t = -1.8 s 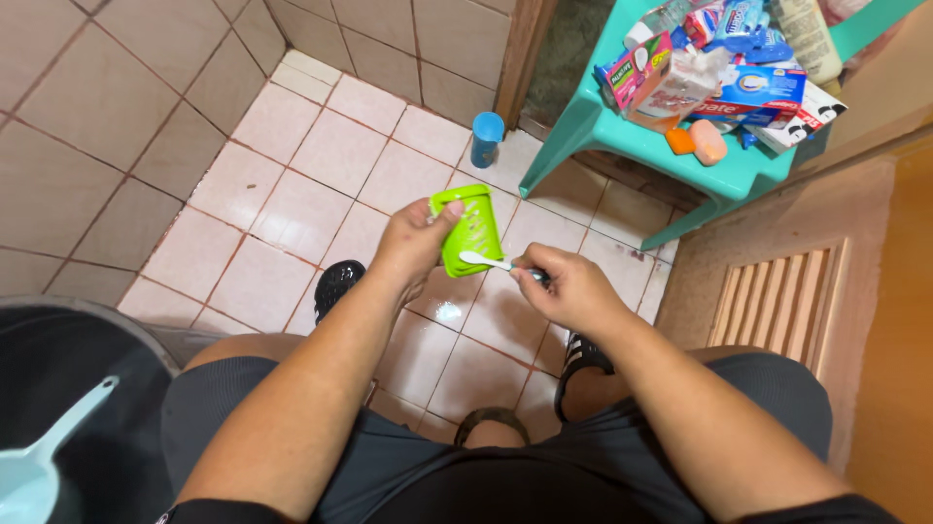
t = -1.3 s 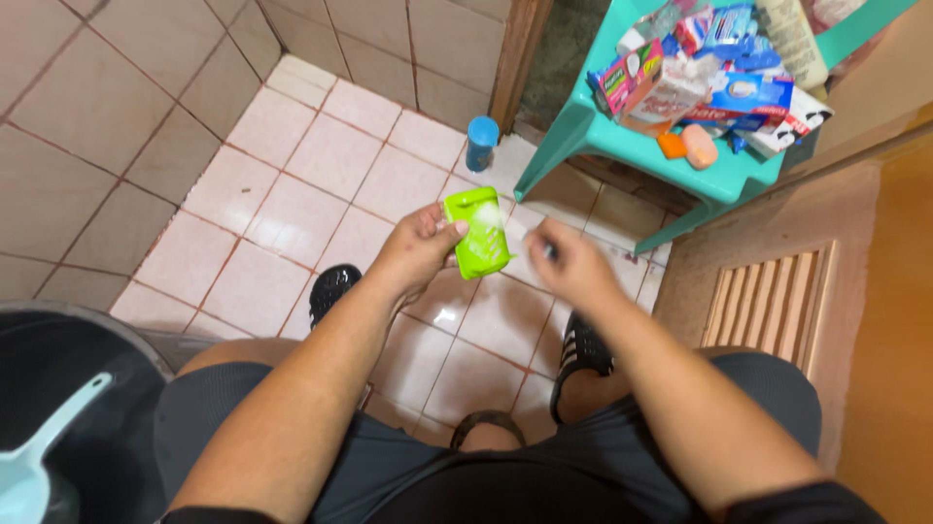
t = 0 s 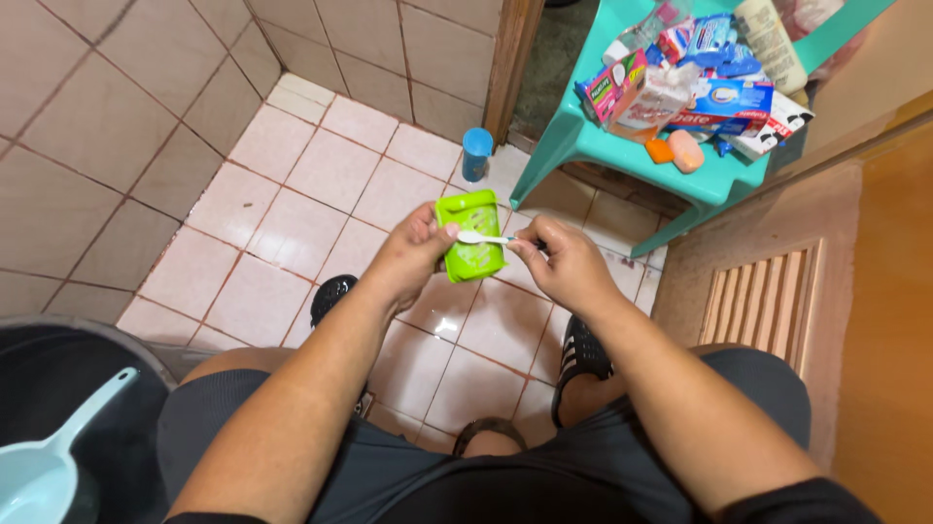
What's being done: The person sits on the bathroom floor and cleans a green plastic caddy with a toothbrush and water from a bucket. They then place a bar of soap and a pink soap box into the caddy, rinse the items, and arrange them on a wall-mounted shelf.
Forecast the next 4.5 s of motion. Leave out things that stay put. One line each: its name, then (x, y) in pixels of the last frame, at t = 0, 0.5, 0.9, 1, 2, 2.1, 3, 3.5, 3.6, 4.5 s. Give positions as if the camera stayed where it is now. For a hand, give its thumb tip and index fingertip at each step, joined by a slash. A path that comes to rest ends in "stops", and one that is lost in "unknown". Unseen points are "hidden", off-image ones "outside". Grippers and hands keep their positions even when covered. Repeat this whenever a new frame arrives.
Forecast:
green plastic soap caddy: (471, 236) (475, 239) (460, 229) (471, 230) (446, 220) (453, 224) (446, 221) (447, 229) (452, 230) (434, 206)
white and teal toothbrush: (503, 240) (507, 233) (500, 257) (491, 264) (512, 238) (497, 253) (500, 243) (508, 241) (489, 259) (507, 242)
left hand: (459, 223)/(466, 208) (461, 228)/(470, 213) (453, 219)/(458, 211) (460, 225)/(466, 214) (413, 213)/(437, 213) (417, 211)/(444, 215) (411, 212)/(439, 222) (422, 210)/(435, 215) (425, 212)/(433, 215) (397, 203)/(411, 197)
right hand: (514, 237)/(528, 236) (520, 233)/(531, 231) (507, 256)/(521, 253) (511, 262)/(522, 255) (516, 252)/(523, 254) (512, 252)/(517, 253) (509, 251)/(513, 252) (517, 244)/(524, 243) (509, 250)/(521, 250) (521, 250)/(530, 248)

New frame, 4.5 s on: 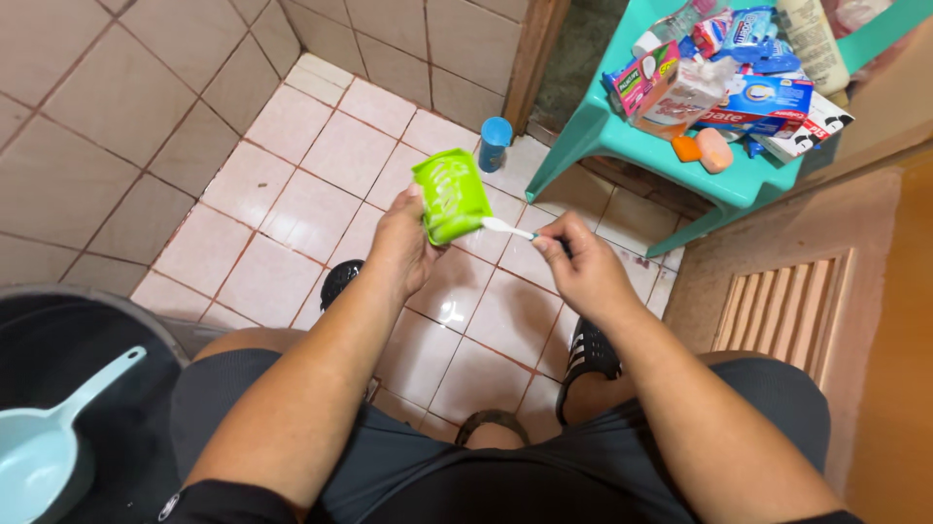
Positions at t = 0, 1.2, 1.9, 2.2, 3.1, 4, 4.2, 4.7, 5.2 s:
green plastic soap caddy: (452, 195) (454, 204) (442, 188) (445, 181) (481, 215) (483, 220) (475, 214) (480, 214) (472, 208)
white and teal toothbrush: (525, 234) (521, 254) (522, 238) (545, 226) (533, 211) (526, 213) (542, 215) (536, 208) (531, 212)
left hand: (415, 190)/(429, 185) (460, 202)/(466, 183) (427, 177)/(442, 163) (437, 183)/(437, 160) (482, 228)/(489, 187) (488, 236)/(491, 200) (479, 229)/(476, 195) (476, 222)/(478, 187) (477, 220)/(467, 200)
right hand: (539, 242)/(547, 241) (526, 259)/(531, 262) (527, 254)/(531, 256) (552, 242)/(559, 243) (545, 224)/(556, 225) (530, 234)/(541, 233) (550, 230)/(559, 228) (543, 229)/(550, 228) (537, 230)/(544, 231)

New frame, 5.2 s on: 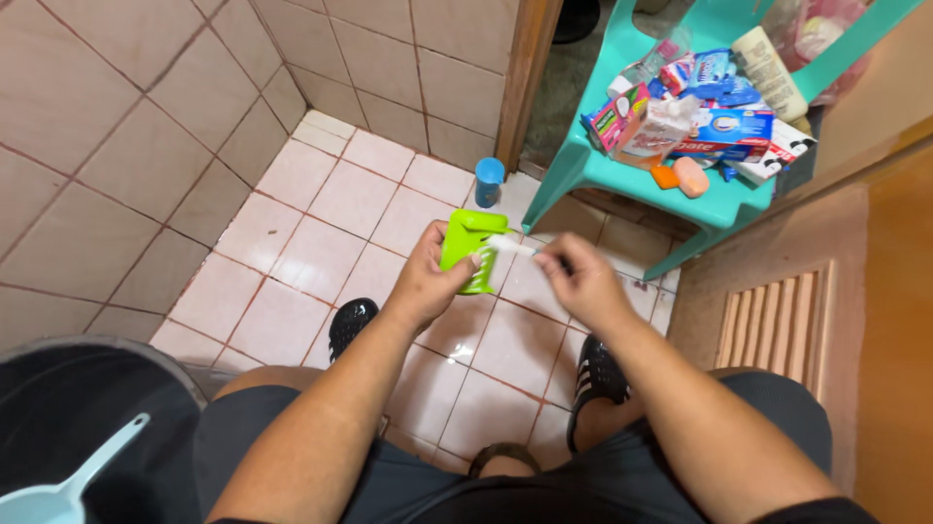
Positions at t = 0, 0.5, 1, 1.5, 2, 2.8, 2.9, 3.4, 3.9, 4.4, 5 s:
green plastic soap caddy: (474, 250) (484, 245) (482, 251) (490, 258) (490, 259) (486, 264) (487, 263) (482, 267) (468, 250) (458, 238) (453, 256)
white and teal toothbrush: (529, 252) (526, 251) (515, 254) (541, 255) (544, 263) (532, 266) (544, 248) (524, 256) (525, 271) (517, 265) (494, 288)
left hand: (478, 261)/(469, 242) (488, 263)/(477, 237) (485, 267)/(473, 240) (488, 272)/(488, 254) (483, 273)/(486, 253) (487, 281)/(478, 268) (488, 283)/(476, 269) (468, 260)/(460, 248) (449, 241)/(449, 228) (425, 223)/(442, 209) (452, 241)/(476, 216)
right hand: (536, 269)/(543, 269) (540, 265)/(548, 264) (529, 265)/(541, 264) (544, 266)/(552, 264) (549, 272)/(557, 268) (545, 270)/(550, 267) (546, 262)/(553, 265) (532, 268)/(538, 274) (530, 276)/(537, 284) (527, 289)/(534, 298) (509, 296)/(513, 296)

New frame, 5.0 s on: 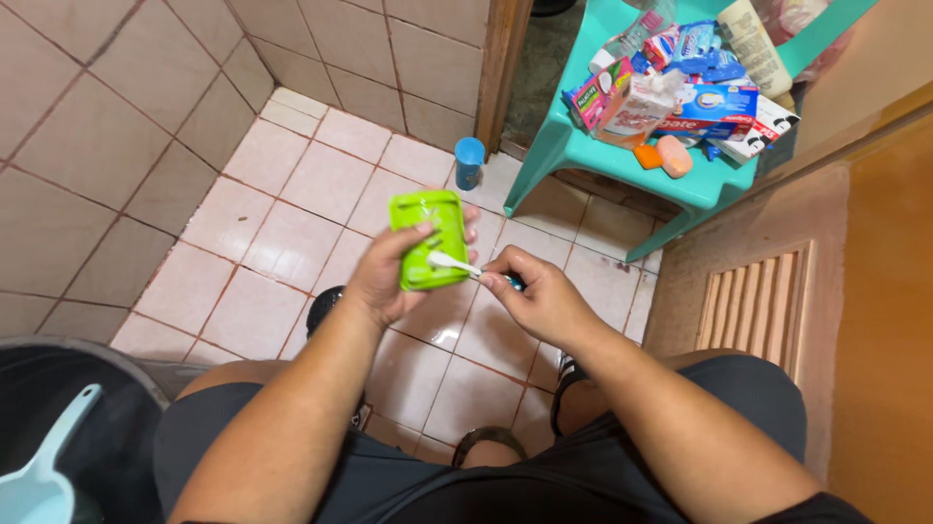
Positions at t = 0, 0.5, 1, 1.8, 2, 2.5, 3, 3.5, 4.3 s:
green plastic soap caddy: (430, 239) (466, 232) (481, 228) (467, 226) (467, 228) (453, 220) (458, 189) (489, 206) (469, 225)
white and teal toothbrush: (474, 271) (499, 241) (528, 214) (496, 245) (488, 251) (500, 226) (521, 220) (518, 214) (493, 235)
left hand: (429, 222)/(453, 196) (443, 197)/(492, 177) (472, 190)/(516, 183) (447, 178)/(500, 168) (443, 177)/(496, 168) (435, 164)/(478, 200) (450, 177)/(457, 171) (470, 211)/(468, 185) (421, 184)/(472, 172)
right hand: (489, 278)/(494, 278) (514, 253)/(522, 252) (541, 232)/(547, 230) (511, 252)/(525, 252) (502, 259)/(517, 258) (507, 245)/(519, 248) (533, 239)/(537, 234) (534, 237)/(545, 238) (496, 258)/(505, 249)

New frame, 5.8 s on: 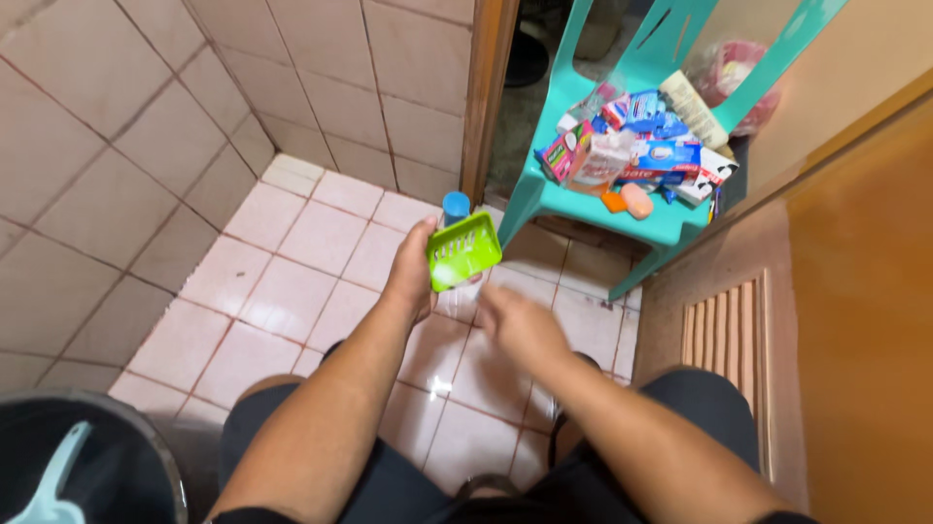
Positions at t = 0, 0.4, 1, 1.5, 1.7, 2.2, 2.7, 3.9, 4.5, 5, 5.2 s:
green plastic soap caddy: (464, 252) (461, 233) (464, 236) (465, 236) (465, 244) (472, 267) (476, 263) (460, 267) (465, 282) (461, 280) (460, 274)
white and teal toothbrush: (468, 290) (487, 258) (462, 283) (477, 283) (478, 283) (491, 274) (492, 257) (490, 271) (498, 263) (490, 282) (486, 273)
left hand: (430, 211)/(462, 218) (425, 212)/(461, 214) (420, 213)/(443, 218) (426, 221)/(462, 217) (429, 219)/(460, 223) (451, 213)/(467, 229) (453, 232)/(469, 240) (442, 221)/(472, 228) (459, 228)/(490, 249) (454, 226)/(491, 243) (448, 226)/(481, 238)
right hand: (483, 300)/(482, 286) (484, 291)/(486, 280) (469, 302)/(481, 306) (480, 302)/(491, 300) (487, 296)/(490, 286) (508, 284)/(503, 272) (496, 277)/(509, 275) (498, 287)/(509, 283) (507, 279)/(518, 276) (495, 291)/(514, 294) (492, 287)/(501, 282)

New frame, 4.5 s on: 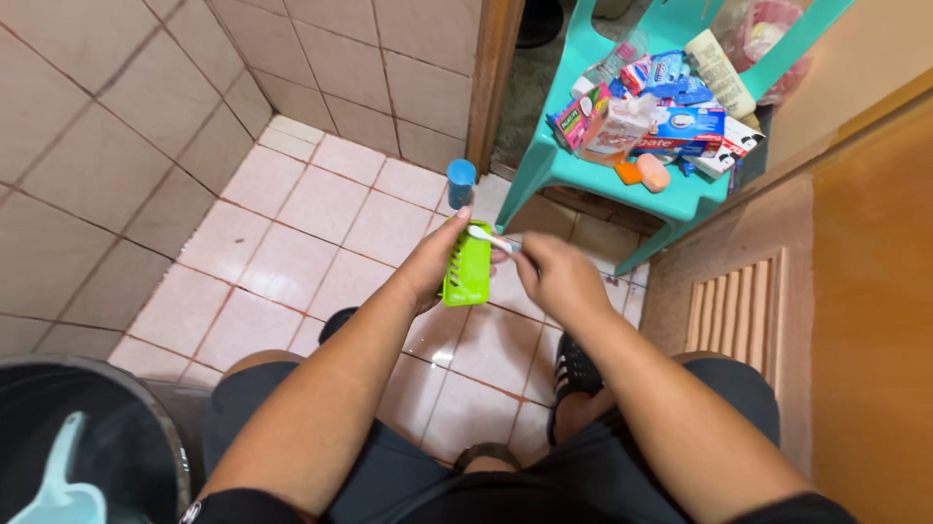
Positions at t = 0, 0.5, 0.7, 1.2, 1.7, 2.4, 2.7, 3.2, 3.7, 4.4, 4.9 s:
green plastic soap caddy: (468, 263) (464, 262) (462, 256) (457, 251) (446, 237) (423, 218) (425, 222) (440, 238) (440, 238) (435, 231) (448, 247)
white and teal toothbrush: (503, 245) (494, 265) (490, 255) (472, 294) (464, 301) (459, 297) (458, 296) (465, 287) (462, 291) (471, 271) (479, 274)
left hand: (462, 207)/(494, 230) (457, 205)/(496, 223) (451, 205)/(485, 218) (437, 200)/(473, 201) (446, 216)/(459, 189) (438, 220)/(429, 178) (441, 221)/(434, 181) (432, 210)/(454, 189) (435, 209)/(455, 188) (442, 214)/(451, 187) (432, 191)/(462, 203)
right hand: (512, 262)/(523, 259) (499, 274)/(519, 277) (496, 270)/(506, 264) (490, 307)/(503, 308) (473, 306)/(489, 312) (471, 305)/(470, 307) (470, 305)/(469, 300) (483, 295)/(487, 291) (477, 296)/(476, 284) (479, 290)/(488, 288) (498, 276)/(515, 274)

